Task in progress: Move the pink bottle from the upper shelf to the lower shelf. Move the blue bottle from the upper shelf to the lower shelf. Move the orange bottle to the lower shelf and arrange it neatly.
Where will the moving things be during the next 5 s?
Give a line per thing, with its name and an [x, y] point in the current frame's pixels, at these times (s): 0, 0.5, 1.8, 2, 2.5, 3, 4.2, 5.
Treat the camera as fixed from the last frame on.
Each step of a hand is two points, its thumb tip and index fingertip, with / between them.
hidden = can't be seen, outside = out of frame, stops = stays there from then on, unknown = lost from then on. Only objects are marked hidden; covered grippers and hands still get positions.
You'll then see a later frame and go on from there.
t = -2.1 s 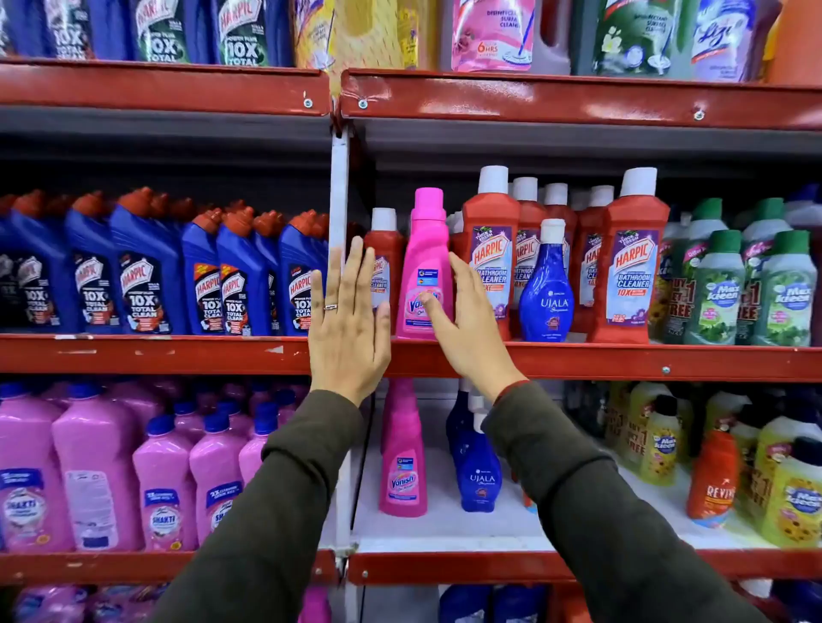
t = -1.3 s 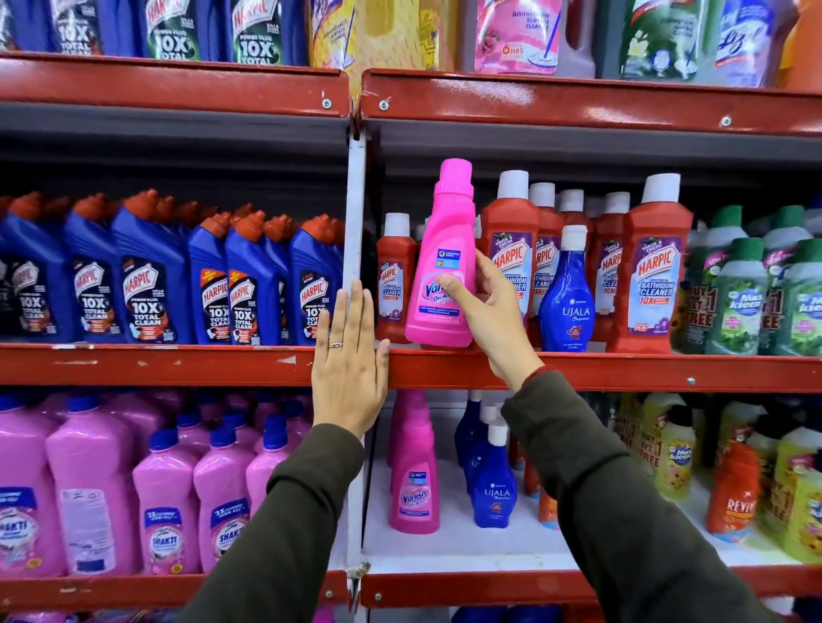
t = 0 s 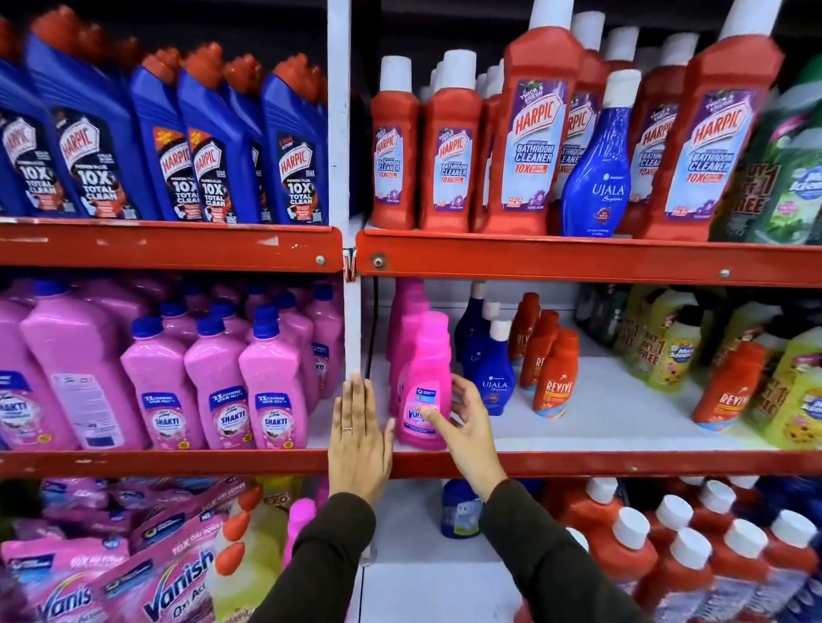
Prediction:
blue Ujala bottle with white cap: [600, 164] [600, 164] [604, 168] [599, 168] [628, 146] [609, 216] [510, 395] [538, 386]
left hand: [387, 416]/[356, 376] [385, 417]/[357, 377] [501, 222]/[484, 164] [498, 227]/[487, 170] [502, 228]/[486, 172] [493, 242]/[481, 185] [454, 428]/[435, 385] [533, 420]/[514, 376]
right hand: [423, 408]/[441, 378] [418, 406]/[436, 375] [617, 176]/[636, 143] [607, 180]/[613, 151] [641, 147]/[653, 123] [618, 226]/[626, 194] [508, 408]/[518, 377] [595, 395]/[608, 367]

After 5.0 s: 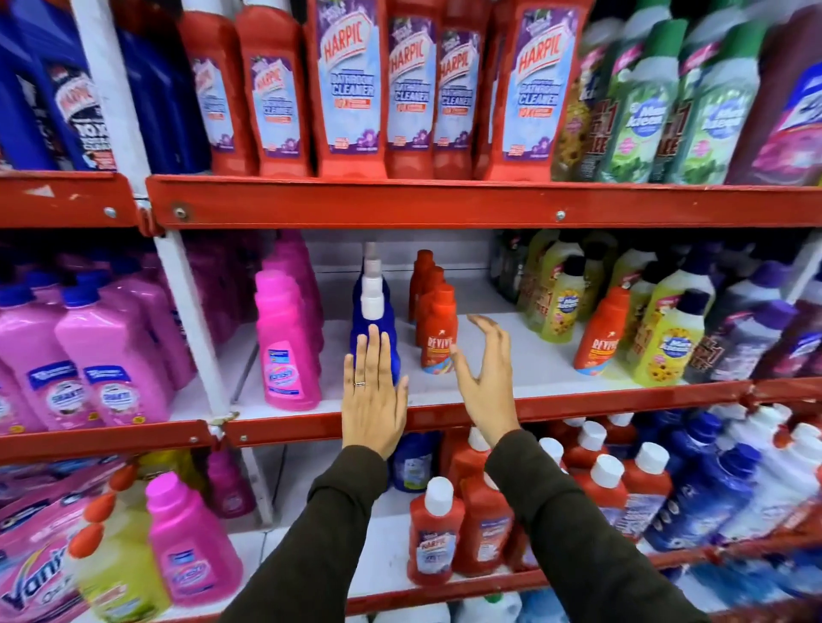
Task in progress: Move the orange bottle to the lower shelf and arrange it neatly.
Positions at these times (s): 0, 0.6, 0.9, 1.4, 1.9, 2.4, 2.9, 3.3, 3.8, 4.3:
blue Ujala bottle with white cap: [372, 324] [372, 324] [372, 324] [372, 324] [372, 324] [372, 324] [372, 324] [372, 324] [372, 324] [372, 356]
orange Revive bottle: [601, 333] [614, 324] [598, 328] [493, 340] [455, 351] [455, 353] [452, 354] stops
left hand: [398, 376]/[375, 333] [398, 375]/[376, 336] [400, 375]/[380, 336] [399, 375]/[376, 336] [399, 375]/[378, 336] [437, 375]/[421, 330] [428, 345]/[442, 351] [431, 349]/[436, 349] [362, 371]/[372, 346] [340, 349]/[359, 346]
right hand: [457, 347]/[471, 318] [592, 321]/[622, 317] [574, 314]/[595, 308] [468, 326]/[490, 314] [436, 336]/[463, 320] [493, 331]/[486, 325] [478, 349]/[450, 353] [477, 350]/[456, 347] [435, 360]/[425, 339] [406, 354]/[382, 352]

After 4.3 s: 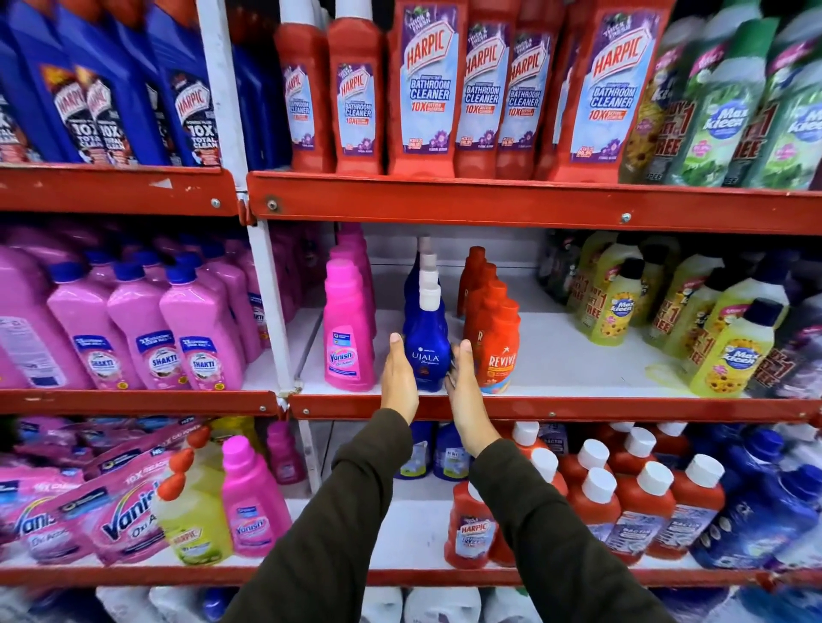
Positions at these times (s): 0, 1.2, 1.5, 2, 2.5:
left hand: [397, 336]/[412, 335] [331, 351]/[343, 331] [314, 332]/[339, 333] [313, 337]/[334, 337] [325, 340]/[322, 333]
right hand: [460, 345]/[437, 342] [421, 358]/[408, 343] [370, 350]/[354, 347] [365, 351]/[353, 353] [355, 354]/[362, 346]

